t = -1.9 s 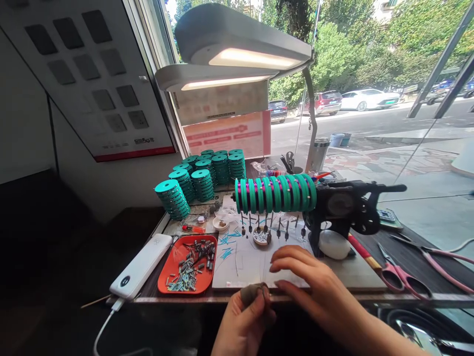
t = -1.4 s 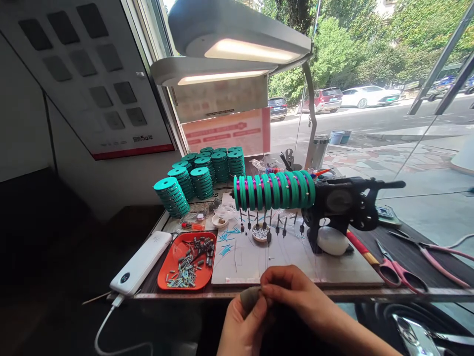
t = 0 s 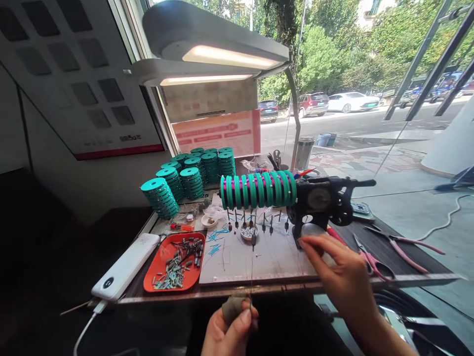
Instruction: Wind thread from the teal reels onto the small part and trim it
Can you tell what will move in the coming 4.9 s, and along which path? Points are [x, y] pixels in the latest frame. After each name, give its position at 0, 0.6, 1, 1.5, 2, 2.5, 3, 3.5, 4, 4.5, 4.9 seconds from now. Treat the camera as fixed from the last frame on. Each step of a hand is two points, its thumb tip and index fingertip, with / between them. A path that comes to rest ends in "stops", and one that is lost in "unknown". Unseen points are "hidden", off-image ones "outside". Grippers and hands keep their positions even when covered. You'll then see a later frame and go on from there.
thin reddish thread: [252, 272] [264, 277] [291, 292] [267, 291] [264, 272] [290, 252] [289, 267] [288, 250] [222, 263] [267, 287] [289, 267]
small metal part: [258, 299] [267, 303] [289, 306] [255, 295] [266, 294] [266, 289] [275, 301] [271, 300] [268, 298] [265, 297] [277, 303]
right hand: [304, 244]/[300, 245] [323, 319]/[316, 313] unknown

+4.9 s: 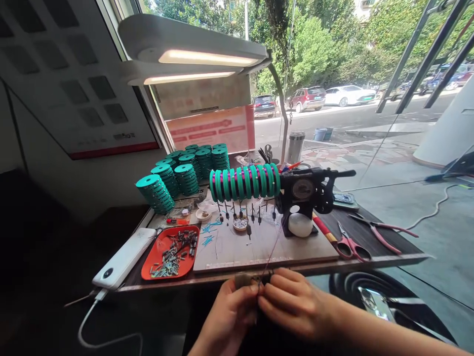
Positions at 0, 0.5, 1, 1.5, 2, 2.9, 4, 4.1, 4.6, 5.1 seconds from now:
thin reddish thread: [272, 252] [275, 254] [271, 252] [242, 264] [270, 239] [269, 252] [210, 252] [212, 252] [266, 254] [210, 254]
small metal part: [260, 284] [265, 288] [255, 282] [252, 280] [247, 278] [258, 284] hidden hidden [252, 285] [249, 284]
left hand: [260, 287]/[258, 284] [263, 290]/[258, 290] [255, 286]/[257, 294] [234, 277]/[236, 271] [248, 276]/[248, 282] [255, 288]/[251, 282] unknown
right hand: [272, 309]/[258, 314] [267, 289]/[268, 302] [263, 329]/[271, 344] [211, 250]/[213, 255] [250, 274]/[243, 279] [267, 291]/[260, 294] [216, 260]/[219, 265] [214, 261]/[216, 265] [261, 316]/[256, 320] [214, 263]/[215, 269]

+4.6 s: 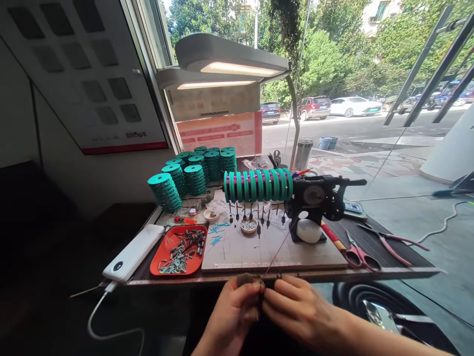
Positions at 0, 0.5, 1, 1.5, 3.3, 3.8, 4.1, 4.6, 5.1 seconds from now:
thin reddish thread: [277, 254] [221, 251] [273, 254] [222, 251] [279, 235] [270, 253] [274, 243] [269, 255] [273, 248]
left hand: [262, 286]/[258, 285] [248, 284]/[255, 278] [258, 283]/[252, 283] [248, 283]/[255, 281] [248, 284]/[248, 273] [256, 280]/[250, 282] [247, 284]/[256, 277] [254, 281]/[248, 280] [251, 283]/[258, 286]
right hand: [272, 314]/[265, 319] [226, 259]/[227, 265] [266, 314]/[260, 318] [228, 260]/[227, 264] [225, 255]/[231, 262] [266, 307]/[256, 307] [248, 282]/[250, 292] [264, 292]/[254, 292] [249, 286]/[251, 294]

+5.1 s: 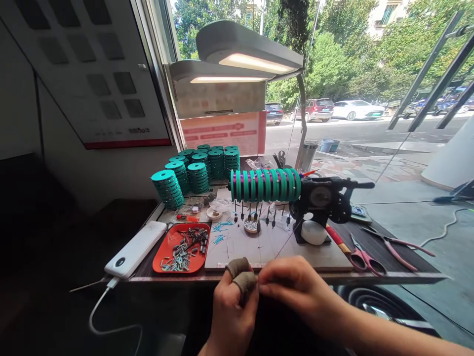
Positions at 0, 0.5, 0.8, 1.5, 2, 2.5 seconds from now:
thin reddish thread: [280, 248] [286, 236] [281, 255] [286, 253] [290, 252] [290, 246]
small metal part: [262, 281] [265, 283] [266, 284] [271, 286] [274, 290] [270, 282]
left hand: [257, 283]/[264, 286] [252, 275]/[258, 280] [266, 286]/[262, 283] [274, 285]/[266, 291] [274, 290]/[271, 296] [272, 287]/[271, 287]
right hand: [257, 286]/[258, 293] [232, 256]/[234, 259] [289, 305]/[274, 305] [284, 313]/[283, 334] [292, 302]/[290, 313] [274, 281]/[266, 283]

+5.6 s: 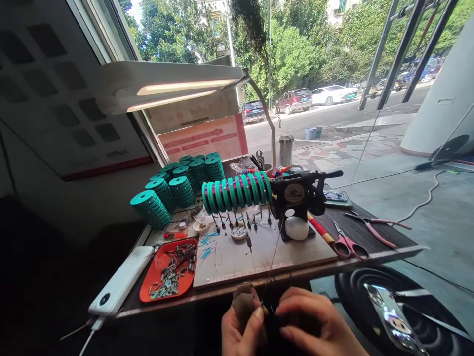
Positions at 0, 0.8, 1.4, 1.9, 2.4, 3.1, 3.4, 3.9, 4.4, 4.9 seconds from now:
thin reddish thread: [274, 257] [274, 261] [273, 261] [274, 258] [275, 258] [274, 259] [274, 259] [273, 260] [273, 260] [271, 267]
small metal part: [264, 308] [264, 309] [264, 310] [265, 311] [264, 311] [255, 300] [256, 303] [255, 301] [257, 306] [262, 310]
left hand: [261, 307]/[260, 304] [263, 308]/[263, 310] [262, 314]/[263, 309] [264, 315]/[266, 312] [264, 311]/[265, 312] [266, 331]/[267, 316] [265, 322]/[264, 312] [269, 334]/[268, 312] [264, 318]/[264, 311] [264, 315]/[261, 309]
right hand: [283, 325]/[278, 320] [282, 319]/[285, 318] [273, 301]/[280, 315] [269, 301]/[277, 310] [263, 304]/[267, 313] [258, 309]/[261, 317] [258, 308]/[260, 319] [256, 308]/[257, 314] [254, 306]/[254, 313] [265, 335]/[260, 330]

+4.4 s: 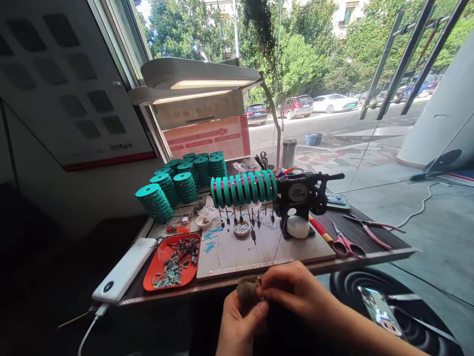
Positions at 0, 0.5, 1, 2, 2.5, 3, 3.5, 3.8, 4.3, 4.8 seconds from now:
thin reddish thread: [277, 251] [275, 258] [276, 261] [276, 260] [279, 248] [275, 255] [268, 253] [257, 245] [251, 250] [248, 259]
small metal part: [261, 293] [266, 297] [268, 299] [268, 300] [267, 286] [267, 281] [253, 282] [221, 283] [251, 288] [250, 296]
left hand: [269, 303]/[268, 297] [268, 300]/[265, 296] [270, 300]/[267, 298] [266, 298]/[264, 295] [266, 282]/[268, 293] [268, 282]/[268, 287] [260, 280]/[252, 302] [232, 289]/[217, 307] [229, 284]/[232, 285] [239, 293]/[239, 296]
right hand: [259, 292]/[258, 299] [270, 318]/[263, 316] [269, 321]/[270, 329] [275, 309]/[273, 325] [278, 254]/[278, 270] [272, 308]/[260, 301] [262, 277]/[256, 281] [215, 278]/[210, 261] [269, 278]/[260, 283] [269, 278]/[263, 276]

